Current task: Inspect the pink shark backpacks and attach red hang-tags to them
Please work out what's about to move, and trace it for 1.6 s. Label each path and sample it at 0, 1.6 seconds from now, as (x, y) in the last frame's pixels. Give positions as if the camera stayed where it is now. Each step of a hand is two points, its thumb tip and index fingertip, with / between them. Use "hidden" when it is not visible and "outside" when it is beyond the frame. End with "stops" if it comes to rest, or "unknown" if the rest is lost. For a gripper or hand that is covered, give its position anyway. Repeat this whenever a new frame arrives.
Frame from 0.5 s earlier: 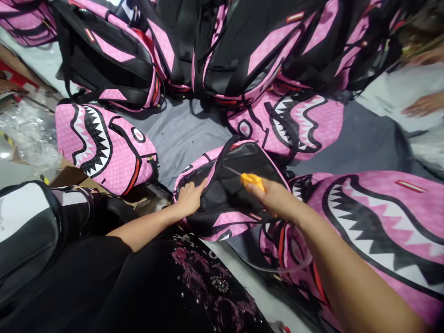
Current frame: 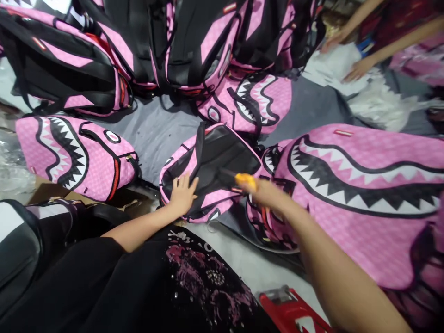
orange air blow gun with hose: (245, 180) (211, 236)
pink shark backpack: (210, 173) (220, 175)
left hand: (198, 198)/(199, 181) (180, 175)/(183, 176)
right hand: (236, 183)/(237, 183) (211, 244)/(213, 243)

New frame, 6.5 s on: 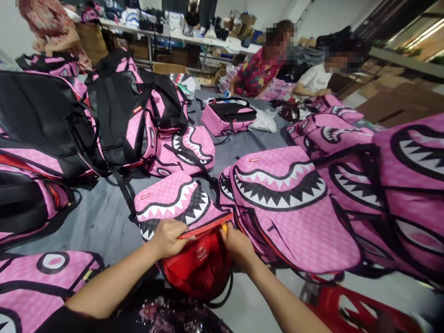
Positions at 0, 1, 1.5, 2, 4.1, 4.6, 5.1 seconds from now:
orange air blow gun with hose: (225, 228) (206, 250) (196, 261) (231, 257) hidden hidden (297, 261)
pink shark backpack: (184, 227) (182, 216) (178, 215) (180, 213) (314, 187) stops
pink shark backpack: (182, 151) (182, 151) (182, 151) (182, 151) (182, 151) (194, 172) (179, 256)
left hand: (191, 237)/(181, 241) (195, 225)/(186, 228) (198, 229)/(188, 228) (192, 237)/(179, 238) (192, 192)/(187, 177) (200, 189)/(194, 189) (133, 236)/(130, 236)

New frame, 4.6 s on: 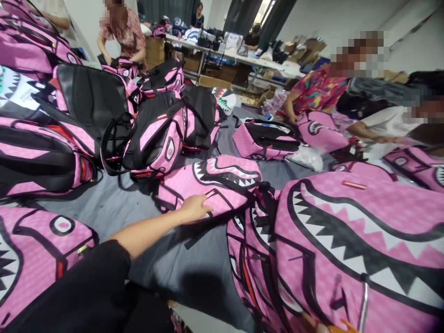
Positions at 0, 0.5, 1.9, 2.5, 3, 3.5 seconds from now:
orange air blow gun with hose: hidden outside (192, 253) (255, 305) (250, 306) outside
pink shark backpack: (208, 185) (166, 266) (169, 246) (171, 248) (178, 249) (180, 244)
left hand: (209, 204)/(203, 202) (130, 226)/(128, 226) (143, 263)/(146, 239) (160, 283)/(164, 272) (181, 298)/(181, 274) (136, 246)/(137, 250)

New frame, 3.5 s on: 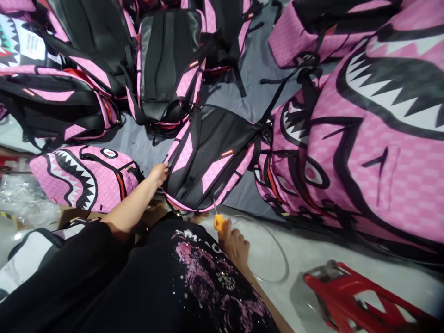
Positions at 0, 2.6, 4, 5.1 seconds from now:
orange air blow gun with hose: (219, 223) hidden (210, 208) (226, 187)
pink shark backpack: (208, 157) (203, 142) (206, 161) (209, 156)

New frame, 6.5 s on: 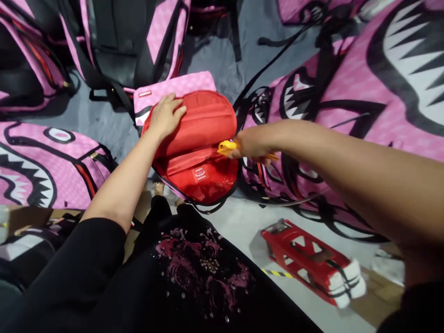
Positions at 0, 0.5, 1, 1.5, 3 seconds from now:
orange air blow gun with hose: (228, 148) (219, 142) (234, 147) (227, 167) (241, 167)
pink shark backpack: (189, 139) (193, 135) (196, 139) (196, 148) (205, 127)
left hand: (183, 110)/(183, 106) (218, 194)/(216, 189) (222, 217)/(217, 212) (213, 210)/(218, 198) (188, 102)/(180, 109)
right hand: (227, 155)/(244, 150) (211, 129)/(224, 139) (225, 120)/(237, 135) (222, 169)/(235, 169) (232, 178)/(242, 183)

